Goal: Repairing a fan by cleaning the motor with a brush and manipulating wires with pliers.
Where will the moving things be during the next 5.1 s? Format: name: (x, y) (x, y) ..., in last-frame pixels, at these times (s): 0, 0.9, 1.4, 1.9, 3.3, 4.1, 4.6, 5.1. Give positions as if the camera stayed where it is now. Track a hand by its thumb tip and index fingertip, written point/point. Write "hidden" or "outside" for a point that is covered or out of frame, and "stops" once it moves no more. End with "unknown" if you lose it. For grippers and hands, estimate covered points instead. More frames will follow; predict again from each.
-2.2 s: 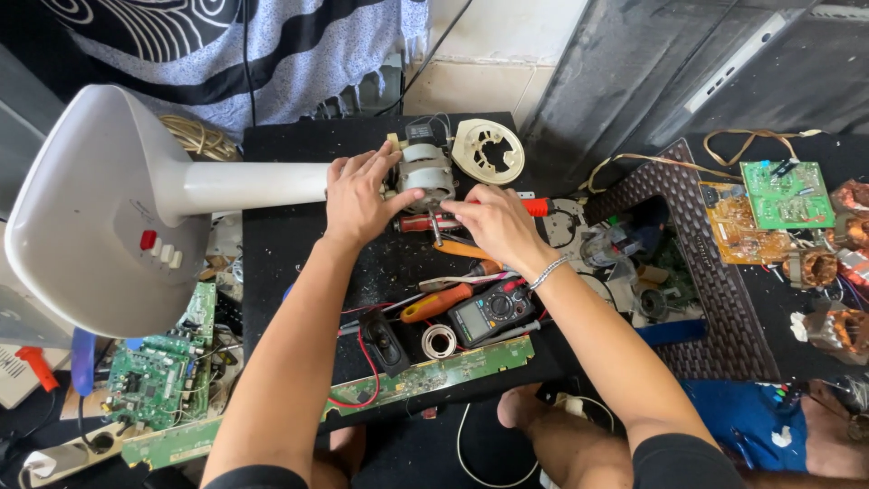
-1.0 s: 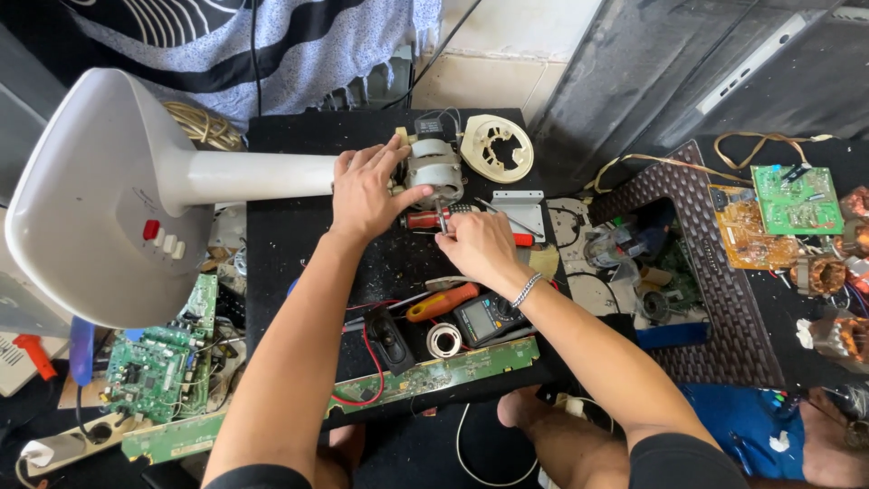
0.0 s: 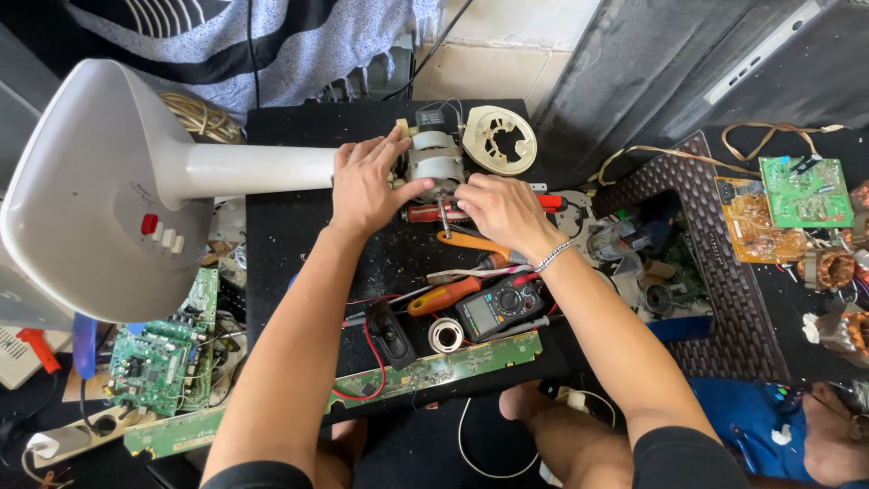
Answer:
red utility knife: (540, 202) (539, 203) (535, 223) (524, 241) (533, 204) (527, 191) (529, 190) (532, 198)
right hand: (465, 201)/(467, 206) (460, 204)/(464, 211) (446, 241)/(463, 239) (436, 242)/(452, 242) (460, 199)/(459, 204) stops

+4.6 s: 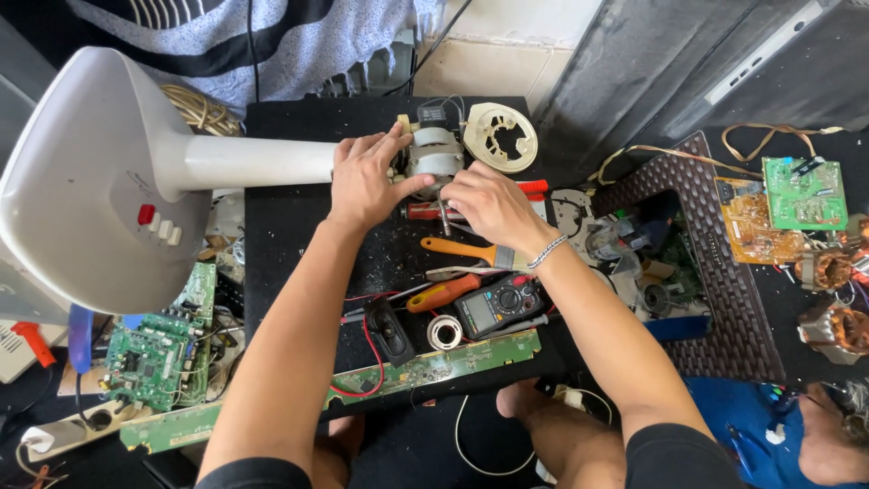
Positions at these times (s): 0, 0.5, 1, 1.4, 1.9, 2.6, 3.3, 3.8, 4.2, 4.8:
red utility knife: (527, 187) (529, 195) (527, 195) (529, 205) (526, 201) (528, 185) (535, 196) (534, 198) (537, 193) (543, 212)

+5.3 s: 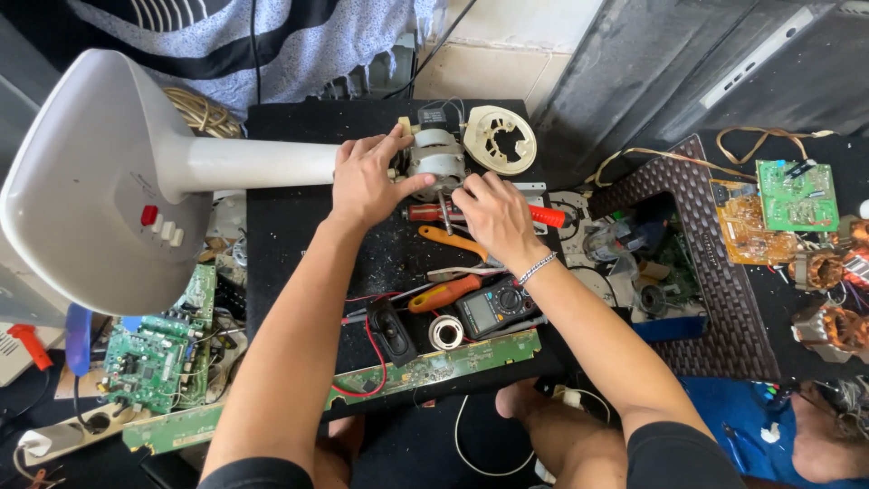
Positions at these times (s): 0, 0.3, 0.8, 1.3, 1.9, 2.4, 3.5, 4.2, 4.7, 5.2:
red utility knife: (536, 215) (555, 225) (448, 212) (461, 205) (534, 204) (532, 194) (528, 182) (535, 190) (536, 206) (543, 213)
right hand: (464, 197)/(463, 204) (471, 198)/(480, 199) (434, 224)/(456, 233) (443, 217)/(462, 201) (453, 190)/(447, 193) (451, 193)/(452, 201) (444, 192)/(454, 200) (446, 192)/(456, 199) (451, 193)/(452, 198) (453, 204)/(454, 208)

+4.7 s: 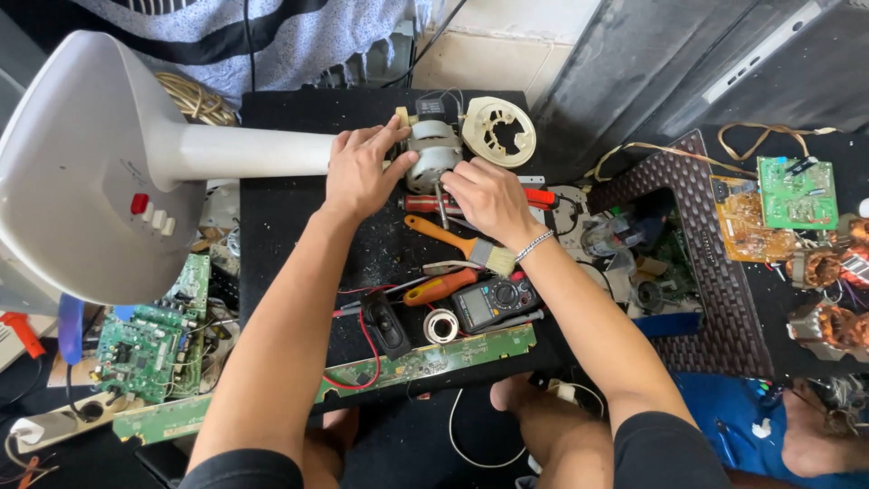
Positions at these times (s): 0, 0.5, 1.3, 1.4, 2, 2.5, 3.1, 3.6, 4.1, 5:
red utility knife: (532, 196) (540, 202) (543, 234) (533, 231) (539, 198) (523, 200) (526, 208) (519, 202) stops
grey fan motor with shaft: (433, 151) (433, 152) (426, 157) (425, 155) (423, 150) (420, 150) (421, 152) (420, 147) stops
left hand: (418, 153)/(407, 129) (419, 156)/(408, 129) (443, 218)/(427, 218) (449, 221)/(435, 221) (443, 215)/(435, 215) (439, 216)/(436, 218) (441, 209)/(439, 210) stops
right hand: (447, 181)/(448, 187) (448, 193)/(450, 197) (573, 190)/(574, 181) (552, 196)/(553, 185) (459, 195)/(451, 190) (443, 196)/(441, 196) (440, 196)/(439, 195) (434, 190)/(435, 189) (434, 185)/(437, 187) (431, 195)/(440, 200)

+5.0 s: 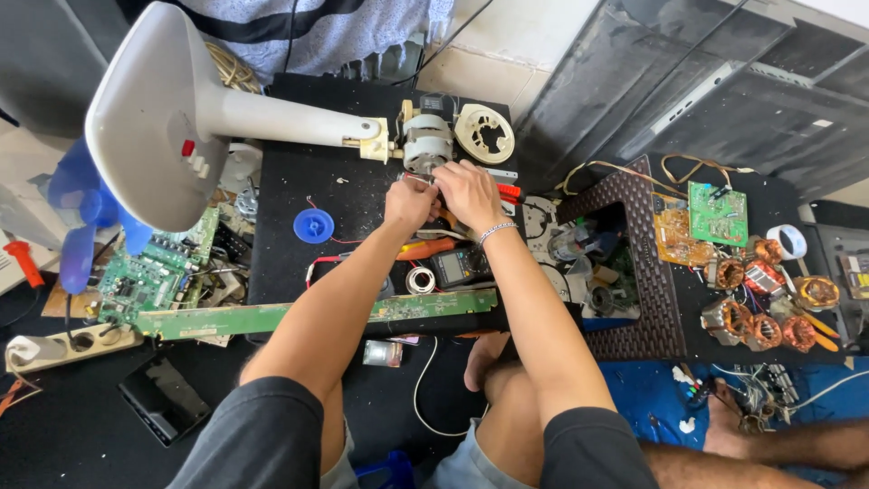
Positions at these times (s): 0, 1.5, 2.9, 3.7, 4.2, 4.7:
left hand: (439, 190)/(438, 195) (436, 187)/(436, 191) (427, 185)/(433, 194) (425, 182)/(434, 192) stops

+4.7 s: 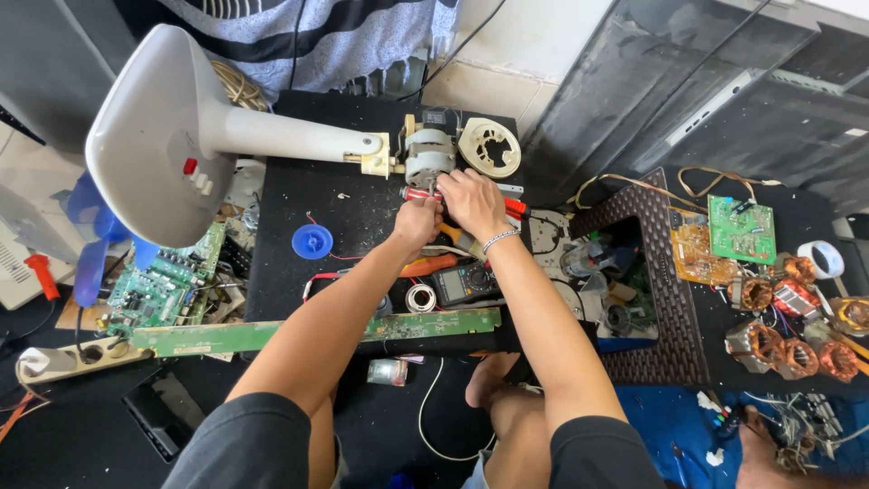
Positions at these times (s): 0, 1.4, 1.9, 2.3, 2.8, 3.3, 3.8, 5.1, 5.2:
red utility knife: (511, 205) (516, 201) (526, 202) (536, 209) (499, 196) (537, 143) (529, 170) (484, 176) (499, 177)
grey fan motor with shaft: (429, 155) (430, 153) (433, 154) (436, 154) (431, 157) (422, 133) (426, 133) (432, 153) (432, 154)
left hand: (433, 201)/(443, 211) (432, 196)/(445, 208) (434, 195)/(447, 206) (437, 198)/(449, 209) (437, 204)/(433, 214) (428, 198)/(426, 197) (433, 199)/(429, 191) (430, 206)/(431, 206) (432, 207)/(433, 206)
right hand: (441, 190)/(448, 195) (444, 191)/(454, 197) (459, 186)/(462, 190) (465, 180)/(468, 181) (508, 177)/(510, 170) (537, 143)/(544, 143) (535, 173)/(547, 170) (493, 179)/(508, 173) (502, 181)/(516, 174)

